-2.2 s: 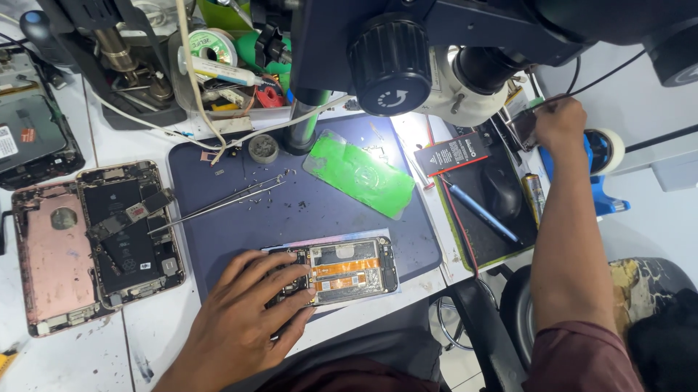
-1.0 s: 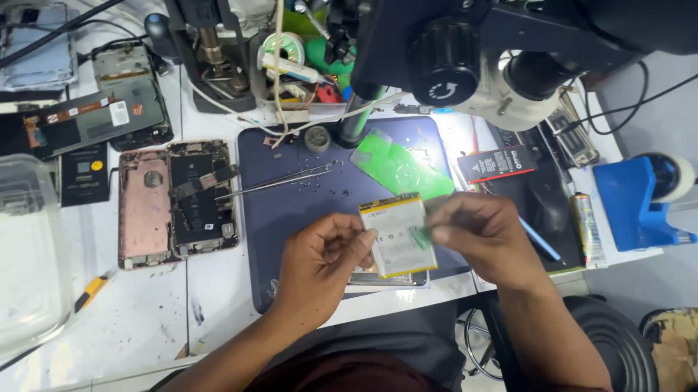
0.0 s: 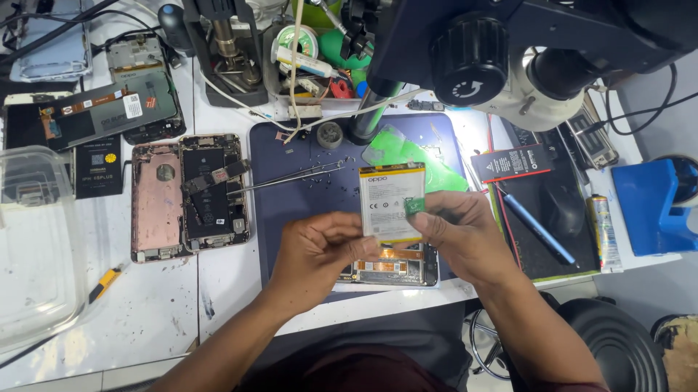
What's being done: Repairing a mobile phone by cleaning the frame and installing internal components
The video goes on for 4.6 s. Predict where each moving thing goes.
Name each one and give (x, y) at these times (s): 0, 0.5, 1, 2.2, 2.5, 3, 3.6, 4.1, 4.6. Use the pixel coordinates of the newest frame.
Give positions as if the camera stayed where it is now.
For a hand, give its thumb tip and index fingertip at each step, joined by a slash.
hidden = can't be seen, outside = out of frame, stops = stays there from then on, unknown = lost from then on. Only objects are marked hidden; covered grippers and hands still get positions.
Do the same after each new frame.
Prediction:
white phone battery with yellow edges: (394, 204) (380, 226) (390, 210) (390, 253) (390, 254) (389, 254) (391, 254) (421, 230) (407, 226)
left hand: (381, 243)/(377, 226) (354, 207)/(357, 202) (376, 231)/(371, 218) (354, 283)/(362, 253) (354, 281)/(361, 253) (358, 281)/(354, 251) stops
right hand: (410, 215)/(403, 205) (396, 240)/(389, 231) (386, 247)/(407, 195) (394, 275)/(395, 244) (389, 285)/(383, 249) (387, 288)/(382, 242) (397, 239)/(394, 239) (451, 200)/(452, 205) (427, 202)/(428, 203)

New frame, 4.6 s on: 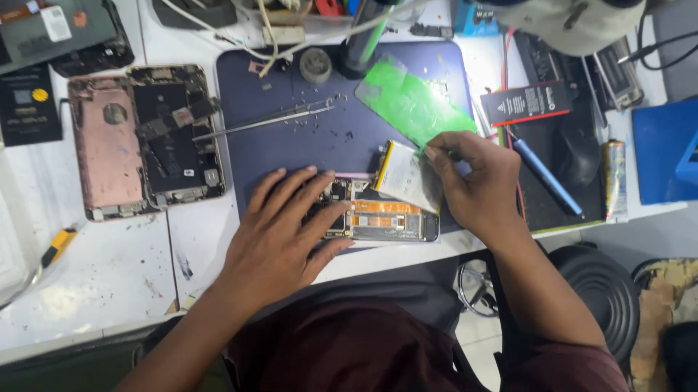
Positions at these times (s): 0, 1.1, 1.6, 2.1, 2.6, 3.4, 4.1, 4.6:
white phone battery with yellow edges: (408, 177) (426, 175) (426, 175) (426, 175) (426, 175) (426, 175) (426, 175) (423, 183)
right hand: (433, 149)/(433, 151) (401, 296)/(398, 305) (650, 69)/(631, 66) (434, 216)/(436, 164) (423, 220)/(414, 162) (441, 139)/(440, 161) (607, 90)/(601, 94) (420, 223)/(415, 177)

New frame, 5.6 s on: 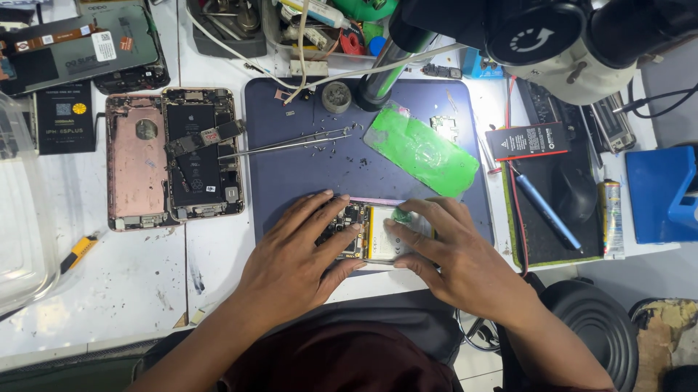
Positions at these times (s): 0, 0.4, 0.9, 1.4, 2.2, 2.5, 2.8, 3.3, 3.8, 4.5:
white phone battery with yellow edges: (398, 233) (396, 235) (390, 230) (387, 235) (397, 221) stops
left hand: (362, 262)/(357, 228) (364, 263)/(357, 229) (361, 266)/(348, 222) (361, 270)/(346, 224) (367, 251)/(364, 223) (367, 244)/(365, 221) (364, 237)/(367, 223) stops
right hand: (395, 264)/(388, 225) (388, 254)/(385, 226) (379, 251)/(363, 213) (360, 273)/(359, 219) (394, 260)/(384, 235) (396, 252)/(380, 235) (408, 246)/(387, 239) (404, 241)/(393, 249) stops

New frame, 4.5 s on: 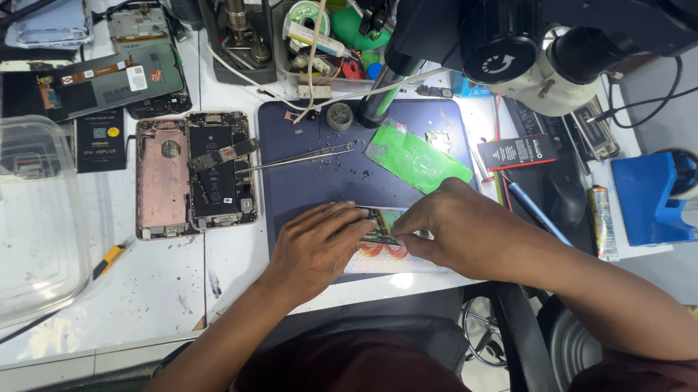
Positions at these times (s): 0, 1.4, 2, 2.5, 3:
right hand: (406, 242)/(397, 249) (403, 242)/(390, 246) (405, 242)/(390, 246) (404, 242)/(389, 248) (427, 245)/(427, 223)

